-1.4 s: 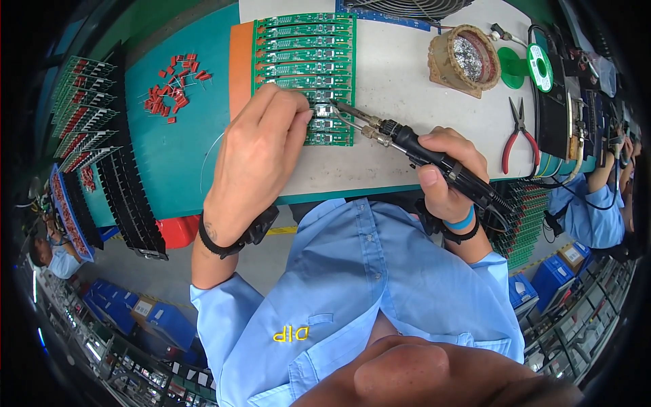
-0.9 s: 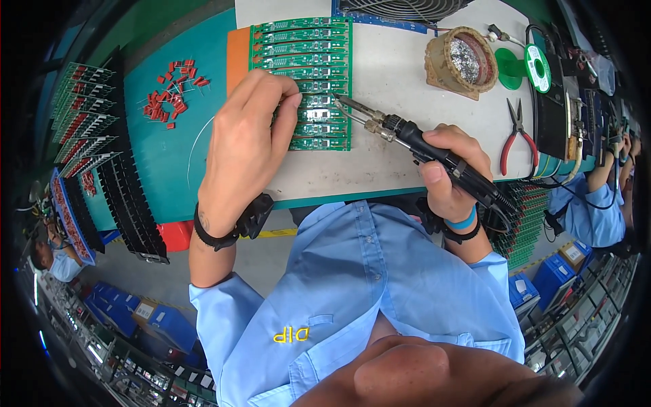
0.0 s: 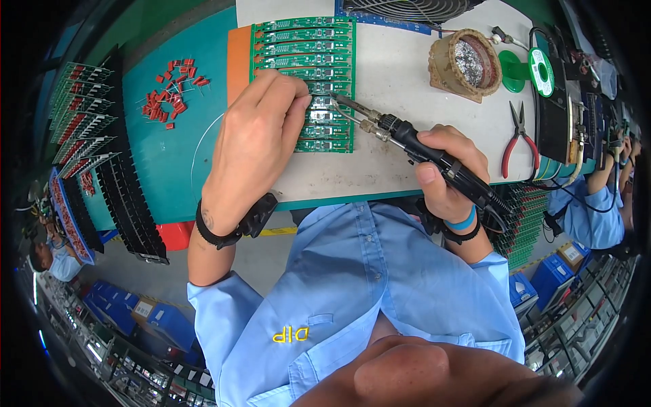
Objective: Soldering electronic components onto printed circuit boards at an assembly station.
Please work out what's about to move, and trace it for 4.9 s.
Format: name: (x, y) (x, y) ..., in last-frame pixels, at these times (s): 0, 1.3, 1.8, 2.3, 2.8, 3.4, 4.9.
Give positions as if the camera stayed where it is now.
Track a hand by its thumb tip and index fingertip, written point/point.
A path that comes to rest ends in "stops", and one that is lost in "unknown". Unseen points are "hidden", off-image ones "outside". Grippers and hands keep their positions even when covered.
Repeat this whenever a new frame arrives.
black soldering iron: (421, 149) (418, 135) (423, 124) (418, 120) (423, 123) (429, 125) (427, 156)
strand of solder wire: (206, 130) (204, 123) (195, 106) hidden hidden (176, 94) (198, 118)
left hand: (300, 99)/(296, 96) (301, 88)/(298, 82) (294, 71)/(292, 66) unknown
right hand: (410, 166)/(423, 136) (412, 155)/(422, 119) (419, 149)/(431, 109) (411, 146)/(422, 107) unknown

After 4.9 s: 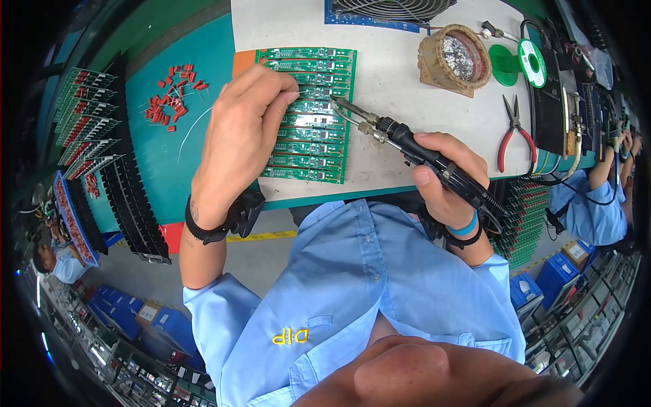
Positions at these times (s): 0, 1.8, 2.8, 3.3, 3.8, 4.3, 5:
black soldering iron: (418, 151) (413, 138) (414, 122) (415, 121) (417, 110) (416, 110) (456, 129)
strand of solder wire: (197, 120) (202, 121) (202, 108) (201, 108) (198, 97) (207, 94) (173, 146)
left hand: (287, 94)/(287, 90) (298, 98)/(297, 94) (302, 79)/(299, 74) (300, 81)/(296, 76) (297, 65)/(295, 61) (307, 63)/(305, 59) (251, 97)/(239, 92)
right hand: (411, 172)/(420, 135) (407, 162)/(417, 124) (409, 150)/(419, 113) (408, 148)/(419, 110) (410, 141)/(422, 101) (406, 138)/(418, 98) (447, 154)/(458, 120)

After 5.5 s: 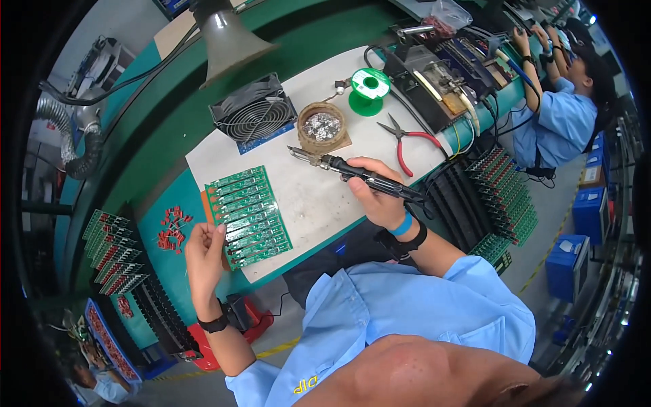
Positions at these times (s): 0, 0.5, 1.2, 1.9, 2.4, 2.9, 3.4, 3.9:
black soldering iron: (354, 173) (352, 176) (342, 143) (312, 181) stops
green circuit board panel: (249, 217) (167, 135) (164, 136) (164, 136) (164, 136) (164, 136) (164, 136) hidden
green circuit board panel: hidden hidden hidden (127, 272) (120, 273) (133, 287) (228, 251) (255, 221)
orange and metal backing plate: (207, 208) (207, 208) (207, 208) (207, 208) (242, 218) (266, 229) (292, 226) (294, 194)
left hand: (221, 227)/(221, 234) (139, 165)/(154, 166) (125, 284)/(128, 295) (107, 280)/(103, 273) (107, 283)/(104, 278) (111, 298)/(112, 290) (196, 279)/(201, 271) (224, 254)/(227, 241)
right hand: (350, 180)/(350, 162) (350, 182)/(349, 162) (379, 130)/(352, 123) (252, 248)/(228, 215) (235, 206)/(213, 185) (264, 226)/(231, 222) (335, 240)/(300, 224) (329, 181)/(318, 161)

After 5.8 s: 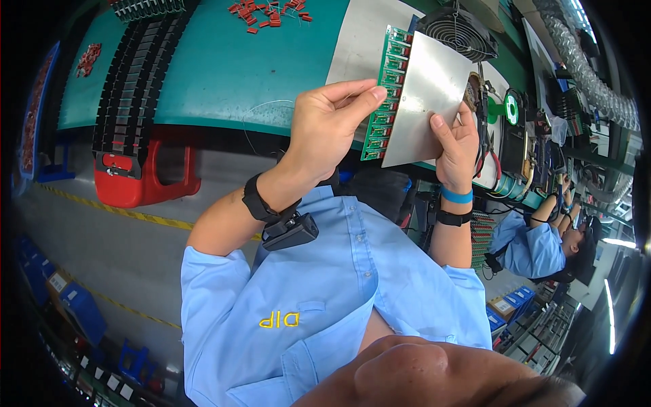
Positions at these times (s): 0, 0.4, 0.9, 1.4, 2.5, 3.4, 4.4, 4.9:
black soldering iron: (481, 137) (481, 137) (481, 137) (481, 137) (481, 137) (487, 112) (478, 143) (498, 149)
strand of solder wire: (271, 103) (272, 105) (280, 130) (316, 93) (327, 37) hidden (430, 159) (367, 100)
green circuit board panel: (390, 95) (395, 96) (391, 93) (458, 142) (386, 107) (387, 93) stops
orange and metal backing plate: (427, 100) (428, 100) (434, 119) (461, 165) (363, 156) (398, 149) stops
left hand: (378, 93)/(378, 82) (385, 96)/(383, 85) (393, 128)/(384, 105) (420, 96)/(426, 76) (388, 71)/(407, 69) (364, 114)/(365, 107) (419, 162)/(425, 155) (411, 116)/(415, 113)
right hand: (434, 116)/(446, 91) (435, 117)/(446, 92) (428, 145)/(438, 120) (465, 155)/(482, 148) (380, 171)/(394, 143) (497, 143)/(490, 121) (443, 169)/(478, 154) (503, 179)/(500, 159)

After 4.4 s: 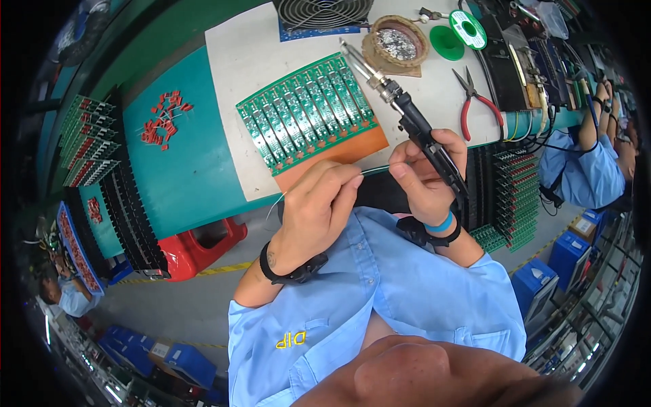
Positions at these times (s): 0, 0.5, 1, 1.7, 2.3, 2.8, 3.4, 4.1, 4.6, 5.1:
black soldering iron: (415, 124) (462, 106) (442, 117) (430, 112) (430, 109) (432, 110) (446, 113) (430, 113) (418, 111) (416, 110)
strand of solder wire: (368, 171) (253, 166) (261, 146) (268, 143) (268, 143) (271, 142) (272, 144) (266, 153) stops
left hand: (357, 181)/(357, 173) (328, 131)/(325, 128) (331, 115)/(327, 122) (337, 112)/(331, 120) (340, 111)/(333, 118) (345, 128)/(350, 119) (347, 125)/(349, 121) (338, 121)/(337, 120) (332, 116)/(329, 113) (334, 117)/(331, 114)
right hand: (395, 171)/(433, 130) (489, 144)/(480, 110) (448, 133)/(449, 114) (436, 130)/(440, 112) (435, 127)/(439, 109) (435, 127)/(440, 110) (463, 138)/(460, 116) (441, 134)/(441, 112) (428, 134)/(429, 114) (423, 132)/(426, 110)

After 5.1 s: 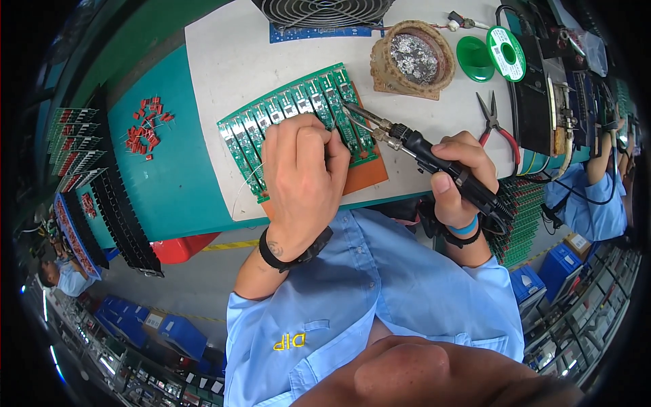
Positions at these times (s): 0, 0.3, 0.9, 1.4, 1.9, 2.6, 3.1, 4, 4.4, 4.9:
black soldering iron: (425, 155) (425, 155) (435, 159) (433, 158) (426, 155) (469, 154) (443, 166) (413, 158) stops
left hand: (329, 138)/(325, 140) (332, 138)/(328, 140) (339, 146)/(338, 147) (332, 139)/(329, 143) (331, 134)/(329, 136) (339, 148)/(338, 151) (330, 144)/(326, 146) (321, 137)/(317, 136) (323, 135)/(320, 135) (329, 151)/(330, 149)
right hand: (429, 177)/(438, 148) (430, 180)/(438, 148) (439, 182)/(448, 153) (437, 179)/(446, 152) (431, 180)/(438, 149) (477, 190)/(485, 152) (444, 193)/(462, 161) (414, 177)/(427, 152) (414, 179)/(427, 151) (416, 185)/(425, 152)

